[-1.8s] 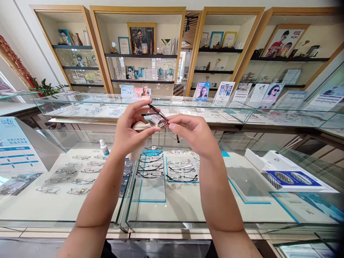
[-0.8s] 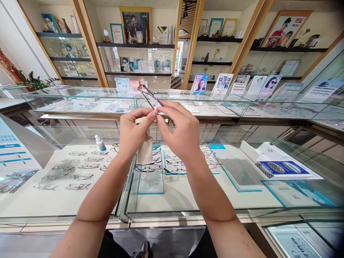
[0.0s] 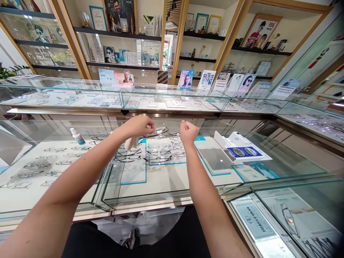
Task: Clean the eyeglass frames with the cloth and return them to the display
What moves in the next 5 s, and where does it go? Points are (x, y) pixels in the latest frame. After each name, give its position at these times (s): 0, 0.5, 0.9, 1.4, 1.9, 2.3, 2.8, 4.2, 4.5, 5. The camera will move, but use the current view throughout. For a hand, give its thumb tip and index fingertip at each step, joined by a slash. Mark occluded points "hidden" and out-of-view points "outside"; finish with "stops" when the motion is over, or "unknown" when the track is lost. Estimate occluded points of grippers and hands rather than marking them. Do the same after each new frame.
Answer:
black-framed eyeglasses: (155, 133) (161, 138) hidden hidden hidden hidden hidden hidden hidden hidden
thin metal-framed eyeglasses: hidden hidden hidden hidden (160, 133) (159, 128) (129, 123) (135, 126) (138, 125) (140, 125)
beige cleaning cloth: (131, 142) (142, 146) (144, 146) (144, 146) (144, 144) (144, 140) (121, 149) (118, 150) (119, 151) (121, 152)
left hand: (152, 131)/(151, 133) (156, 138)/(156, 139) (158, 140)/(157, 141) (157, 140)/(156, 141) (158, 138)/(157, 134) (158, 130)/(156, 129) (129, 125)/(129, 127) (133, 130)/(134, 133) (134, 131)/(135, 133) (135, 132)/(136, 136)
right hand: (183, 121)/(188, 131) (183, 122)/(187, 130) (181, 123)/(186, 130) (180, 123)/(185, 131) (179, 123)/(185, 131) (179, 123)/(185, 131) (173, 125)/(180, 133) (143, 129)/(144, 133) (148, 126)/(149, 127) (150, 124)/(153, 122)

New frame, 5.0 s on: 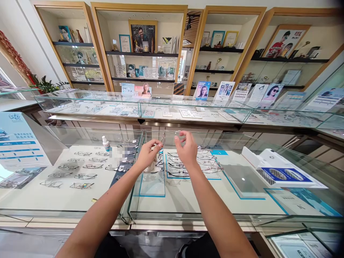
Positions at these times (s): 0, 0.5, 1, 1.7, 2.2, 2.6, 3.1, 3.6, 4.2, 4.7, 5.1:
thin metal-framed eyeglasses: (167, 136) (166, 138) (166, 138) (156, 135) (161, 140) (161, 140) (174, 132) (176, 131) (176, 131) (181, 129) (174, 131)
beige cleaning cloth: (151, 163) (156, 163) (154, 163) (151, 160) (153, 162) (152, 163) (146, 160) (142, 161) stops
small white spray bottle: (106, 144) (106, 144) (106, 144) (106, 144) (106, 144) (106, 144) (106, 144) (106, 144) (106, 143) (117, 133) (142, 141)
left hand: (163, 144)/(162, 147) (164, 146)/(163, 148) (162, 144)/(162, 146) (155, 139)/(155, 140) (160, 143)/(161, 144) (161, 142)/(161, 144) (146, 138)/(147, 138) (113, 137)/(98, 129) (111, 138)/(106, 139) (125, 125)/(127, 131) (137, 127)/(145, 142)
right hand: (176, 137)/(179, 134) (167, 142)/(176, 131) (174, 142)/(176, 130) (175, 146)/(172, 135) (161, 148)/(159, 142) (160, 148)/(157, 143) (168, 142)/(164, 139) (170, 141)/(166, 140) (173, 140)/(169, 141) (177, 138)/(173, 138) (171, 140)/(167, 142)

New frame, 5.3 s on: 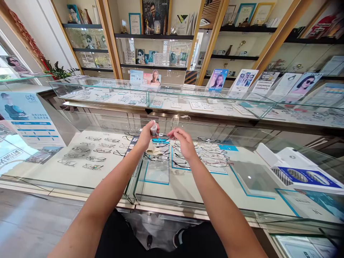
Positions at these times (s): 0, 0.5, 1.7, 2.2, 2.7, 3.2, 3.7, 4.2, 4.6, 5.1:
thin metal-framed eyeglasses: (175, 124) (168, 129) (179, 126) (179, 126) (177, 127) (178, 127) (178, 127) (179, 126) (186, 113) (187, 100)
beige cleaning cloth: (152, 148) (152, 148) (152, 148) (152, 148) (152, 148) (152, 148) (151, 146) (152, 136) (165, 128) (171, 109)
small white spray bottle: (154, 130) (157, 131) (161, 133) (106, 123) (106, 130) stops
left hand: (154, 119)/(158, 130) (162, 126)/(159, 133) (164, 129)/(161, 137) (110, 124)/(106, 121) (115, 128)/(108, 124) (134, 124)/(133, 126) (143, 142)/(141, 140) (145, 122)/(144, 124) (162, 111)/(156, 113) (171, 102)/(166, 103)
right hand: (173, 132)/(170, 136) (168, 136)/(164, 140) (178, 129)/(174, 132) (179, 130)/(175, 132) (178, 129)/(175, 132) (179, 129)/(176, 132) (178, 130)/(175, 132) (179, 129)/(176, 131) (189, 112)/(185, 115) (188, 99)/(182, 102)

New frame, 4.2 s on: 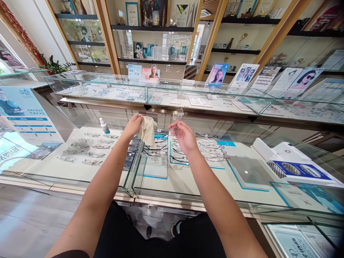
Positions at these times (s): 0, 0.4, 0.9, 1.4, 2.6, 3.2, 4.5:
thin metal-framed eyeglasses: (176, 121) (183, 107) (183, 94) (181, 97) (180, 101) (181, 99) (180, 90)
beige cleaning cloth: (147, 130) (159, 119) (165, 105) (172, 114) (166, 119) (170, 120) (176, 117)
left hand: (143, 118)/(142, 120) (159, 106)/(154, 108) (168, 96)/(163, 97) (174, 105)/(176, 101) (171, 107)/(167, 110) (171, 107)/(163, 114) (183, 103)/(179, 107)
right hand: (177, 124)/(173, 126) (186, 106)/(182, 109) (185, 93)/(179, 96) (181, 97)/(176, 103) (177, 102)/(173, 108) (178, 100)/(174, 106) (180, 93)/(176, 95)

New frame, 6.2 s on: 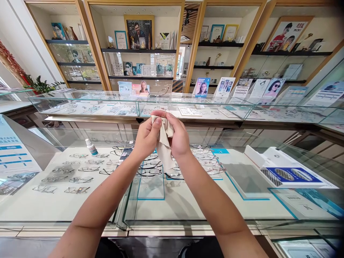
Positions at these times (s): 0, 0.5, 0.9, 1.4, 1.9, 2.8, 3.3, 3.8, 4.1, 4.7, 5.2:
thin metal-framed eyeglasses: (165, 110) (166, 110) (164, 108) (147, 99) (137, 99) (163, 109) (156, 117) (152, 120) (150, 122) (154, 121) (157, 120)
beige cleaning cloth: (164, 142) (162, 138) (161, 138) (152, 132) (141, 117) (162, 140) (147, 133) (144, 134) (141, 138) (150, 132) (152, 133)
left hand: (164, 117)/(159, 131) (170, 124)/(168, 123) (168, 121)/(165, 123) (156, 114)/(153, 119) (146, 108)/(146, 117) (159, 115)/(160, 129) (141, 104)/(151, 118) (143, 106)/(157, 116) (145, 109)/(158, 117) (155, 115)/(153, 118) (157, 118)/(154, 120)
right hand: (167, 112)/(156, 113) (168, 114)/(156, 112) (168, 114)/(156, 110) (156, 122)/(149, 108) (147, 132)/(139, 116) (168, 111)/(163, 115) (159, 120)/(156, 125) (154, 127)/(152, 134) (152, 130)/(151, 138) (158, 123)/(157, 131) (158, 125)/(157, 134)

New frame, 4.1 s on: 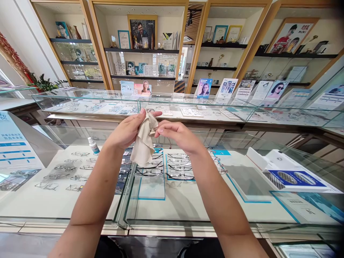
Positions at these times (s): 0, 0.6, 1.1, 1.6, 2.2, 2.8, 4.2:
thin metal-framed eyeglasses: (154, 122) (158, 121) (161, 120) (162, 123) (160, 123) (161, 124) (158, 121)
beige cleaning cloth: (145, 138) (154, 132) stops
left hand: (149, 108)/(161, 117) (159, 115)/(157, 118) (161, 118)/(158, 120) (159, 119)/(156, 122) (158, 117)/(157, 121) (161, 120)/(156, 119) (164, 117)/(156, 116)
right hand: (156, 130)/(155, 138) (162, 123)/(160, 131) (161, 125)/(161, 133) (161, 123)/(163, 127) (163, 122)/(166, 126) (164, 121)/(167, 125) (158, 124)/(161, 129)

